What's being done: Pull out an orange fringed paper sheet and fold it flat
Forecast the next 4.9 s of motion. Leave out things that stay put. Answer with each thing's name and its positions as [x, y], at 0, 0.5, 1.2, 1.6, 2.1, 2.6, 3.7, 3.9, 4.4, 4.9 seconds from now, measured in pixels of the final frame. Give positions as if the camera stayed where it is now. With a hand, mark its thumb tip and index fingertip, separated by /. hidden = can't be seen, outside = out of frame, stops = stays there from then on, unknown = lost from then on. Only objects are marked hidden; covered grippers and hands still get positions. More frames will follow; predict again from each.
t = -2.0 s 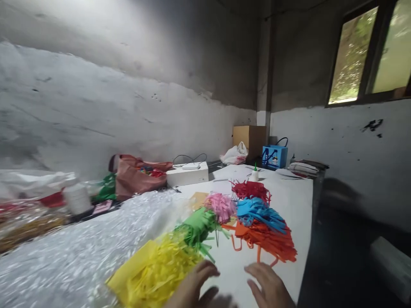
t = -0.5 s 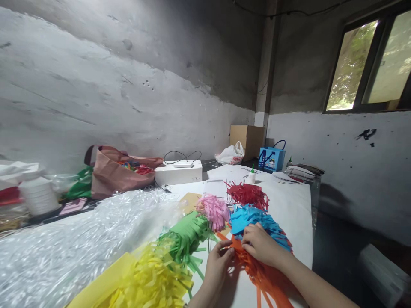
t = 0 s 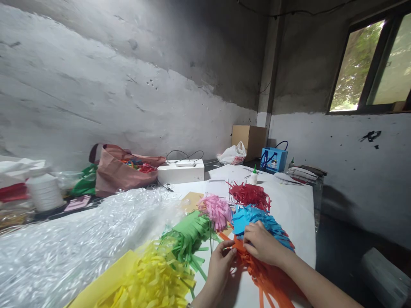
orange fringed paper sheet: [253, 265] [253, 267] [253, 264] [254, 266] [253, 263] [254, 263] [253, 266] [253, 265] [253, 259] [246, 258]
left hand: [240, 247]/[235, 244] [240, 246]/[234, 244] [237, 246]/[235, 244] [239, 247]/[235, 245] [238, 247]/[234, 245] [240, 248]/[236, 246] [237, 246]/[235, 246] [238, 246]/[236, 246] [240, 250]/[237, 250] [240, 251]/[238, 252]
right hand: [246, 244]/[246, 250] [245, 247]/[246, 250] [245, 241]/[246, 247] [247, 247]/[246, 250] [247, 241]/[249, 246] [244, 242]/[249, 244] [241, 244]/[244, 247] [239, 247]/[243, 248] [236, 209]/[237, 205] unknown

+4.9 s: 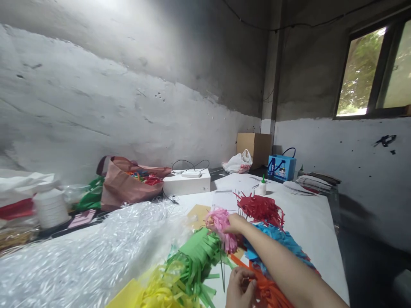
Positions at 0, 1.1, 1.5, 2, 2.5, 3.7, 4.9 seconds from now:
orange fringed paper sheet: [265, 287] [265, 287] [272, 290] [276, 305] [276, 299] [276, 298] [274, 301]
left hand: [257, 279]/[254, 280] [258, 280]/[254, 280] [255, 276]/[253, 277] [255, 272]/[253, 274] stops

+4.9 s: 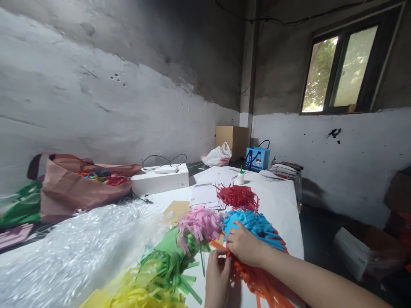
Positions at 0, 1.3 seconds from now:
orange fringed paper sheet: [248, 274] [237, 155]
left hand: [233, 252]/[229, 256] [229, 245]/[228, 250]
right hand: [230, 248]/[230, 253] [239, 129]/[241, 129]

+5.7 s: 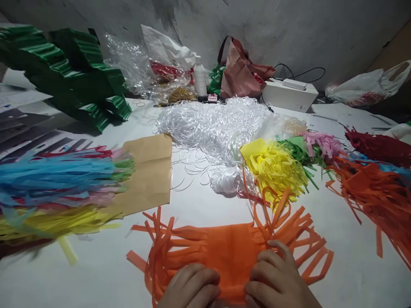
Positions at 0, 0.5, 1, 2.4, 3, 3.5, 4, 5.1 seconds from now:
right hand: [246, 283]/[249, 294] [258, 283]/[243, 280] [247, 229]/[244, 244] [260, 250]/[246, 248] [254, 250]/[247, 257] [255, 227]/[252, 240] [244, 241]/[240, 252] [257, 226]/[251, 232]

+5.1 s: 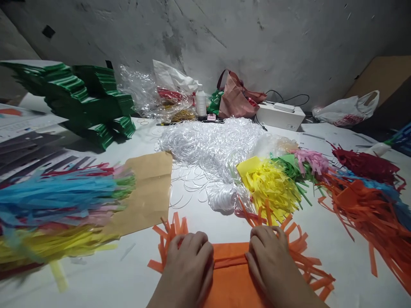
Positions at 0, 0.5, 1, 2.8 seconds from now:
left hand: [205, 256]/[211, 264] [213, 256]/[215, 273] [213, 257]/[213, 272] [221, 274]/[218, 279]
right hand: [254, 245]/[249, 252] [231, 258]/[233, 270] [243, 265]/[239, 277] [245, 255]/[246, 266]

